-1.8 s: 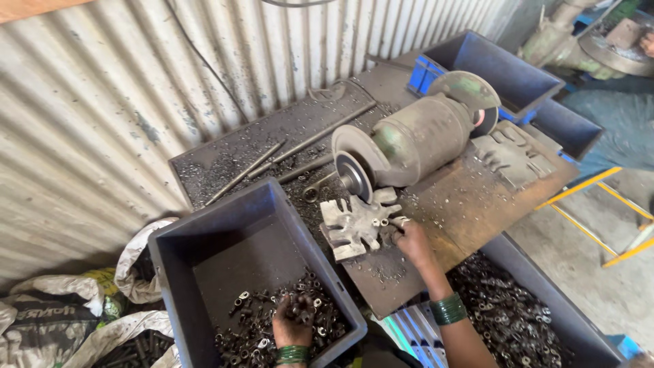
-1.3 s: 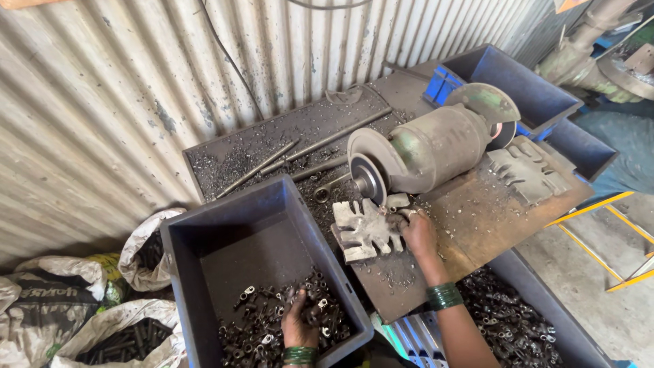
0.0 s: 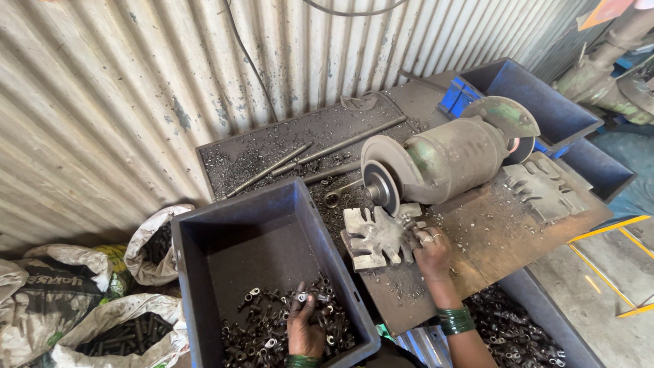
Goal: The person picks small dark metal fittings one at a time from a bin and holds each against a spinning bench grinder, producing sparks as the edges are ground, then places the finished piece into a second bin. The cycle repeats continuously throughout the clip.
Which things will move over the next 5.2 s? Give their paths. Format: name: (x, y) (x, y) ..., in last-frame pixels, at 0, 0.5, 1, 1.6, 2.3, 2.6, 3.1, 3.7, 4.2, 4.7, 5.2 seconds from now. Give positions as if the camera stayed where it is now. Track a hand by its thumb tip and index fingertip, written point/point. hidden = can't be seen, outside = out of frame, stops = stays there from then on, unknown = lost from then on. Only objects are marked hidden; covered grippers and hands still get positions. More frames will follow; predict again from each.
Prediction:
handful of dark metal fittings: (308, 306) (312, 303) (318, 304) (393, 311) hidden hidden hidden hidden hidden hidden hidden
small metal fitting: hidden hidden hidden hidden (422, 218) (413, 207) (413, 206) (432, 220) (428, 203) (433, 213) (414, 206)
left hand: (312, 295)/(304, 278) (318, 293)/(308, 277) (322, 294)/(312, 277) (392, 318)/(400, 306) (302, 280)/(281, 269) (284, 278)/(279, 264) (297, 252)/(280, 247) (331, 261)/(342, 265) (339, 272)/(343, 268) (343, 269)/(344, 264) (346, 273)/(342, 262)
right hand: (410, 234)/(414, 226) (406, 221)/(408, 214) (419, 240)/(419, 231) (400, 310)/(391, 294) (430, 227)/(427, 220) (423, 212)/(424, 203) (425, 212)/(424, 201) (427, 227)/(434, 217) (429, 206)/(432, 199) (441, 222)/(441, 213) (419, 213)/(418, 208)

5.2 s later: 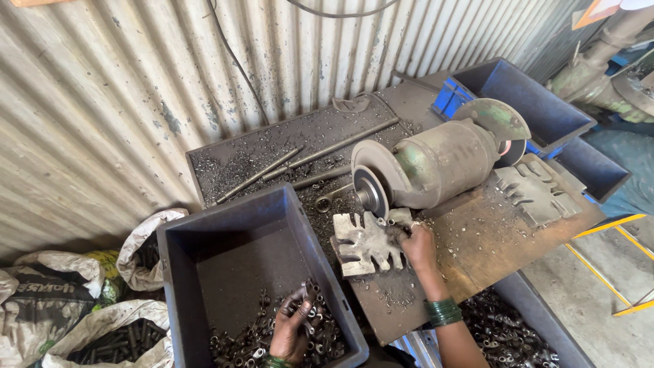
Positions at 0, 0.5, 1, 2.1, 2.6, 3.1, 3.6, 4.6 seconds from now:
handful of dark metal fittings: (299, 312) (298, 315) (301, 329) (297, 327) (299, 313) (300, 314) (301, 330) (294, 321)
small metal fitting: (386, 222) (409, 237) hidden hidden hidden hidden hidden hidden
small metal fitting: hidden hidden hidden (386, 239) (383, 229) (386, 228) (411, 246) (378, 228)
left hand: (308, 297)/(306, 285) (311, 307)/(308, 292) (327, 326)/(315, 325) (290, 303)/(292, 297) (289, 293)/(291, 282) (289, 290)/(293, 283) (291, 303)/(294, 292) (287, 299)/(287, 284)
right hand: (391, 229)/(390, 224) (408, 246)/(414, 239) (458, 296)/(453, 288) (391, 248)/(392, 237) (391, 229)/(395, 221) (392, 232)/(393, 221) (399, 248)/(406, 242) (385, 230)/(389, 223)

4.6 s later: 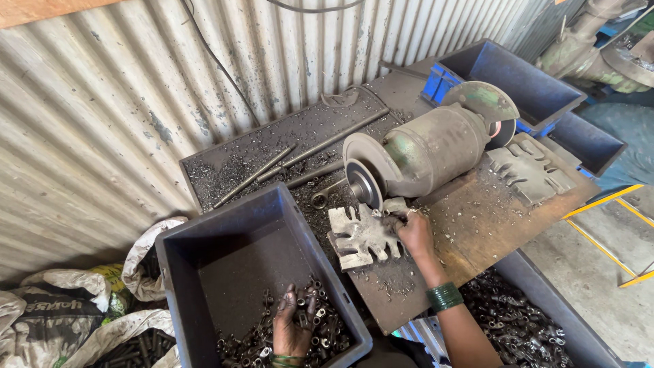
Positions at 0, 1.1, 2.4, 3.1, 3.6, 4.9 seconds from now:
handful of dark metal fittings: (302, 315) (289, 353) hidden hidden hidden hidden
left hand: (293, 293)/(293, 278) (266, 333)/(276, 323) (328, 320)/(297, 278) (324, 319)/(303, 285) (320, 300)/(313, 280) (240, 328)/(257, 317)
right hand: (388, 215)/(391, 208) (320, 358)/(308, 314) (335, 327)/(314, 300) (325, 344)/(302, 321) (327, 354)/(314, 317) (301, 347)/(286, 317)

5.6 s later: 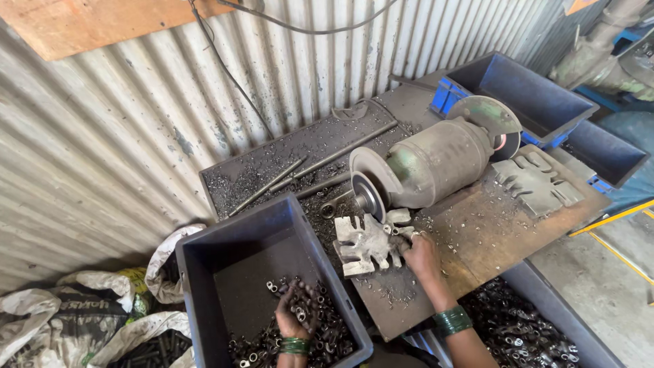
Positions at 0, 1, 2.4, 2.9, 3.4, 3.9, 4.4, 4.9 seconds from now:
handful of dark metal fittings: (300, 309) (297, 298) (297, 312) (298, 320) (331, 314) (341, 318) (347, 315) (341, 320)
small metal fitting: (390, 230) (379, 217) (385, 227) (403, 248) hidden hidden hidden hidden
left hand: (292, 282)/(295, 273) (286, 268)/(290, 261) (287, 280)/(287, 275) (288, 289)/(289, 283) (337, 296)/(335, 269) (355, 306)/(346, 272) (360, 297)/(349, 264) (339, 287)/(343, 281)
right hand: (392, 237)/(400, 230) (390, 217)/(389, 206) (384, 229)/(394, 222) (394, 248)/(400, 241) (459, 275)/(450, 257) (413, 262)/(408, 232) (414, 253)/(410, 225) (344, 328)/(347, 293)

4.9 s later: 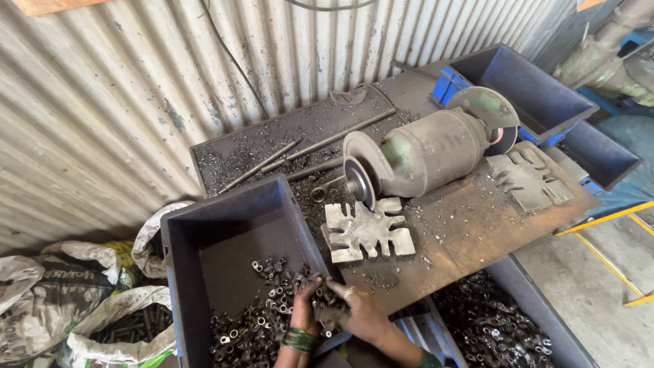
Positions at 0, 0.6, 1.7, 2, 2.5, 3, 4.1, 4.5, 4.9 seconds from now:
handful of dark metal fittings: (321, 305) (289, 293) (285, 287) (288, 294) (280, 301) (285, 301) (288, 276) (287, 278) (284, 280)
small metal fitting: hidden (285, 278) (366, 274) (412, 261) (362, 279) (413, 252) (423, 196) (488, 215) (507, 204)
left hand: (321, 273)/(326, 267) (273, 264)/(289, 263) (277, 263)/(280, 272) (279, 268)/(281, 277) (270, 272)/(274, 281) (275, 275)/(277, 283) (273, 256)/(279, 258) (273, 252)/(278, 258) (273, 253)/(277, 263)
right hand: (324, 313)/(329, 279) (286, 291)/(292, 273) (377, 284)/(366, 264) (417, 271)/(422, 258) (361, 293)/(368, 279) (424, 257)/(423, 240) (431, 197)/(428, 186) (481, 211)/(492, 222) (498, 186)/(505, 201)

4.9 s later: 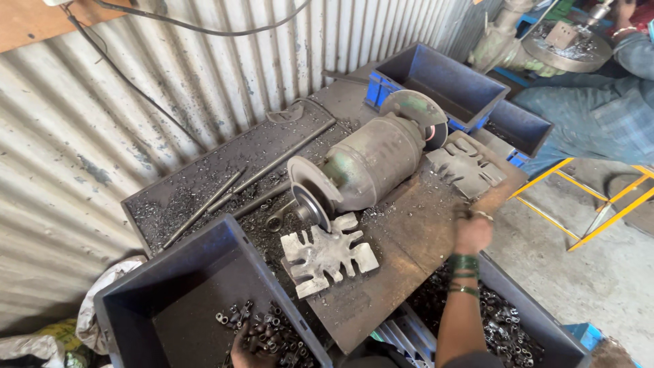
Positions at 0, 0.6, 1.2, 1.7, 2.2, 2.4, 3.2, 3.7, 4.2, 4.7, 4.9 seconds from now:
handful of dark metal fittings: (262, 340) (260, 331) (260, 340) (259, 350) (255, 342) (258, 336) (252, 334) (255, 345) (253, 342) (248, 338) (247, 346)
small metal fitting: (462, 208) (442, 175) (420, 203) (371, 226) (372, 234) (365, 230) (371, 210) (431, 239) (356, 225) (338, 248) (330, 243)
left hand: (243, 314)/(250, 323) (238, 306)/(246, 312) (243, 319)/(247, 322) (238, 325)/(244, 333) (235, 322)/(242, 321) (236, 314)/(242, 316) (233, 315)/(240, 316) (239, 322)/(243, 328) (232, 320)/(238, 325) (226, 320)/(234, 311) (220, 329)/(232, 318)
right hand: (450, 193)/(460, 205) (433, 169)/(446, 170) (416, 202)/(422, 208) (366, 221)/(374, 219) (377, 235)/(374, 226) (374, 231)/(368, 218) (368, 212)/(375, 207) (431, 238)/(439, 237) (364, 226)/(360, 212) (342, 246)/(342, 237) (334, 252)/(334, 239)

